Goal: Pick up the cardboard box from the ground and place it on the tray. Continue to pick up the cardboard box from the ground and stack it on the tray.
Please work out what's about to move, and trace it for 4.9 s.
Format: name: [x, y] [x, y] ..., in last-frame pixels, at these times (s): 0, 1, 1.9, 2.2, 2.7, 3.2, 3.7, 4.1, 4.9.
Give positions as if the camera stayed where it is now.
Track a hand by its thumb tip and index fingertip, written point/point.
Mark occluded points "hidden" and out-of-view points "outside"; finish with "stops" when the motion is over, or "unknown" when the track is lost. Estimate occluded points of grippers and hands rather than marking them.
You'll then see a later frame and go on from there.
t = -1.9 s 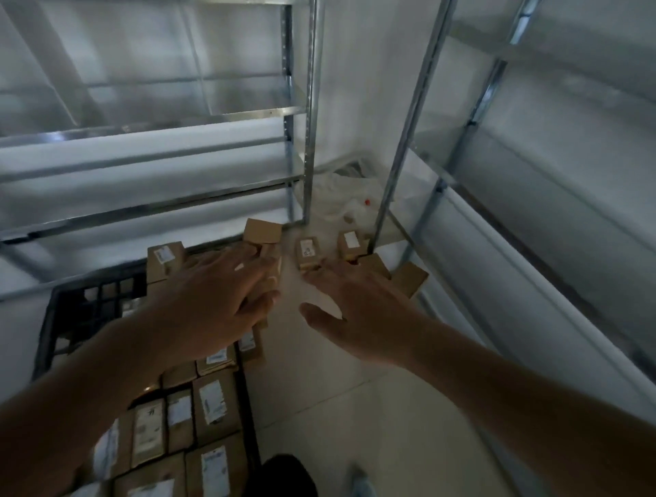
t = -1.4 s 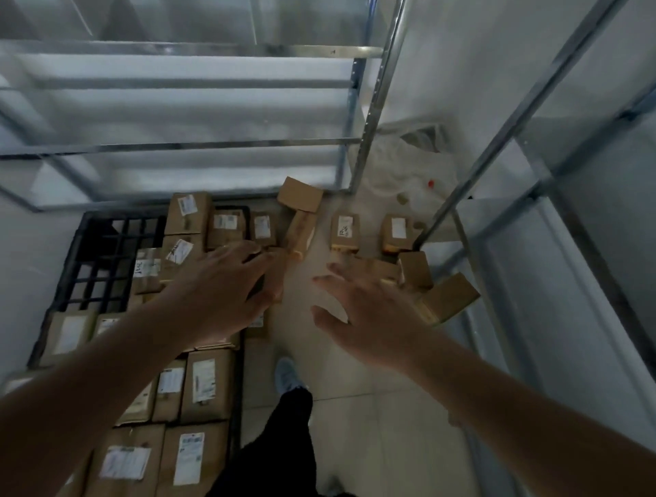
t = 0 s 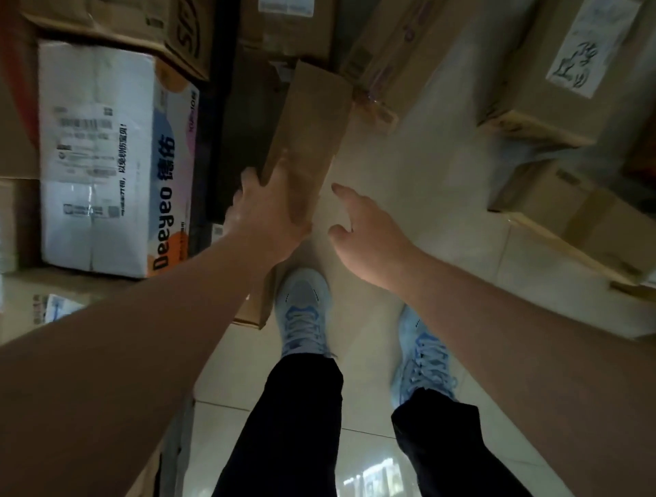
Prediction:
narrow cardboard box with wraparound white label: [302, 143] [333, 60] hidden hidden hidden hidden hidden hidden hidden
left hand: [315, 224]/[285, 153] [243, 164]/outside unknown
right hand: [336, 224]/[336, 184] [431, 169]/[412, 152] unknown

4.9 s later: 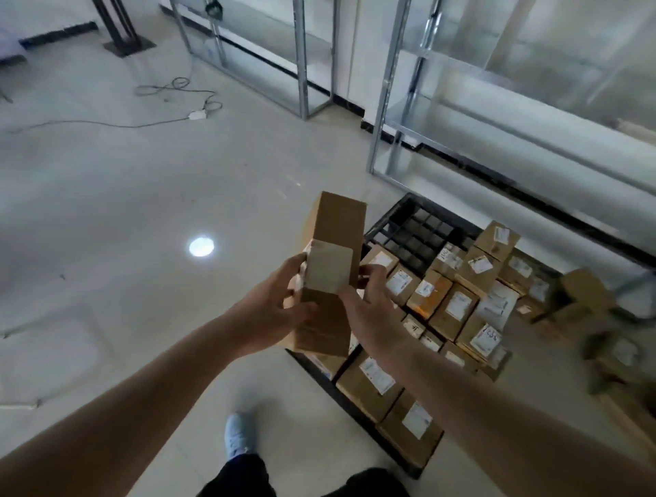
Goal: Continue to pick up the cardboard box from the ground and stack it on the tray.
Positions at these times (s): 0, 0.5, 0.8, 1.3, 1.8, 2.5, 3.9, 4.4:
narrow cardboard box with wraparound white label: [329, 273] [311, 215] [335, 193] [361, 196] [365, 226] [364, 242] [363, 233] [353, 240]
left hand: [317, 299]/[314, 251] [294, 230]/[304, 199] [318, 209]/[329, 181] [345, 203]/[355, 187] [348, 232]/[359, 221] [350, 246]/[360, 235] [357, 235]/[364, 224] [372, 205]/[383, 199]
right hand: [335, 273]/[353, 267] [313, 230]/[325, 215] [336, 209]/[349, 186] [354, 206]/[371, 198] [360, 235]/[374, 229] [361, 251]/[372, 245] [362, 239]/[372, 233] [375, 214]/[384, 209]

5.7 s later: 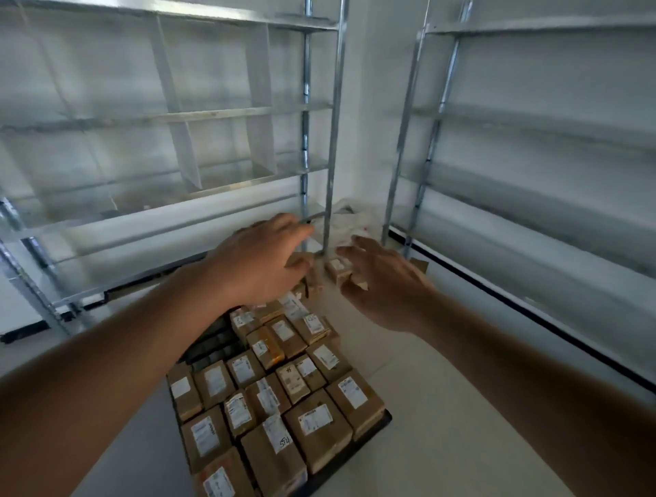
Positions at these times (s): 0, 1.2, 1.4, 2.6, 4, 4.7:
cardboard box with green edge stripe: [418, 266] [418, 266] [418, 266] [418, 266] [411, 257] [386, 197]
left hand: [314, 254]/[317, 218] [472, 192]/[469, 182] [468, 188]/[463, 182] [414, 230]/[411, 229] [402, 261]/[401, 258] [375, 195]/[375, 197]
right hand: [338, 281]/[336, 248] [480, 204]/[476, 193] [473, 200]/[470, 192] [422, 235]/[422, 237] [410, 259]/[418, 266] [395, 198]/[395, 202]

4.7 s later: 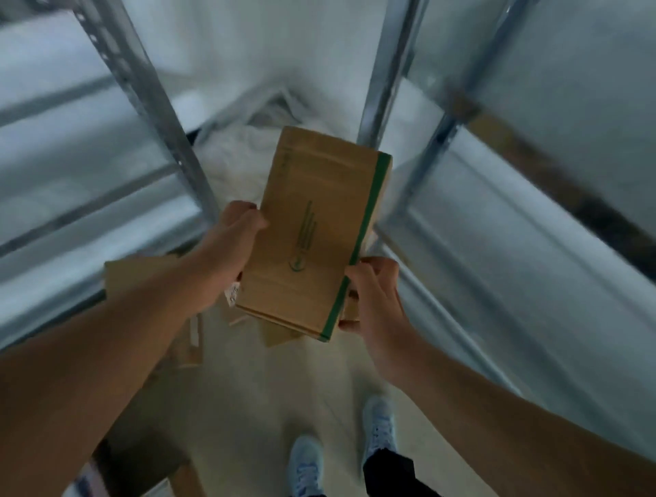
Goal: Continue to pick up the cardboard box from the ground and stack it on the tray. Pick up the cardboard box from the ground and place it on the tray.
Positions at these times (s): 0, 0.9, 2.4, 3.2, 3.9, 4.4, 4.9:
cardboard box with green edge stripe: [313, 234] hidden hidden hidden outside outside outside

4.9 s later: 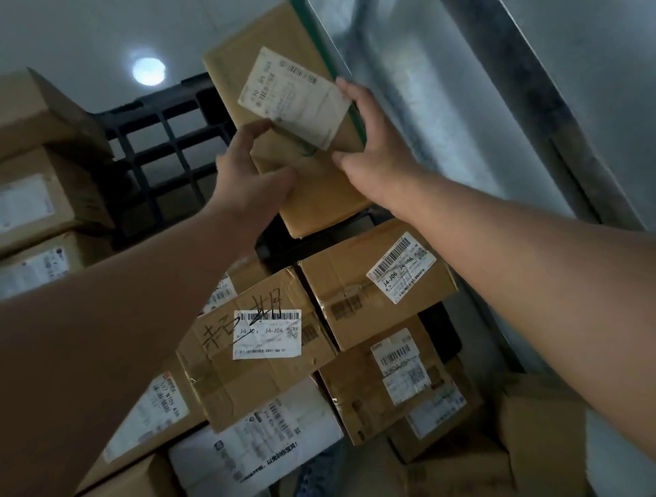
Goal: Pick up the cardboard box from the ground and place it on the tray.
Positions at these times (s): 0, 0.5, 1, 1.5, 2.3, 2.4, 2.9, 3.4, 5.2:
cardboard box with green edge stripe: [292, 118] [309, 164] [315, 169] [320, 172] [310, 182] [310, 182] [310, 182] hidden hidden
left hand: [296, 178]/[275, 124] [316, 200]/[304, 173] [320, 210]/[315, 193] [289, 215]/[289, 184] unknown
right hand: [339, 158]/[340, 82] [353, 195]/[341, 142] [345, 206]/[334, 171] [315, 218]/[312, 180] unknown

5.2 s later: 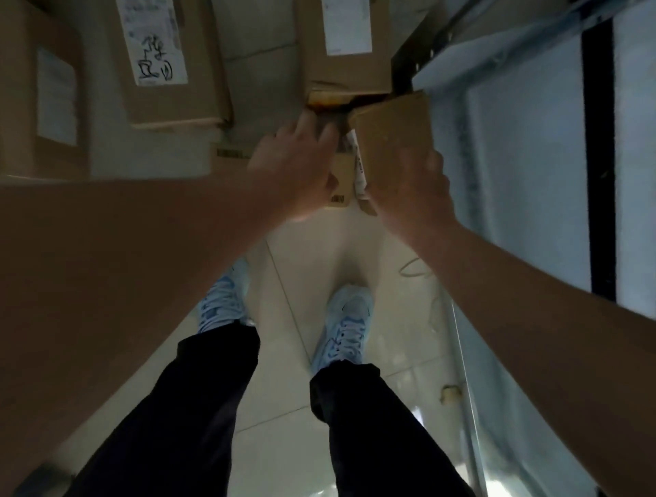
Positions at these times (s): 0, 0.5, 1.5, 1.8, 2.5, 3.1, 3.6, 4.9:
small taped cardboard box with large shipping label: [393, 149] [397, 153] [321, 23] outside hidden hidden hidden hidden
left hand: [334, 178]/[331, 133] [349, 169]/[349, 141] unknown
right hand: [372, 182]/[398, 156] [358, 191]/[401, 121] outside unknown

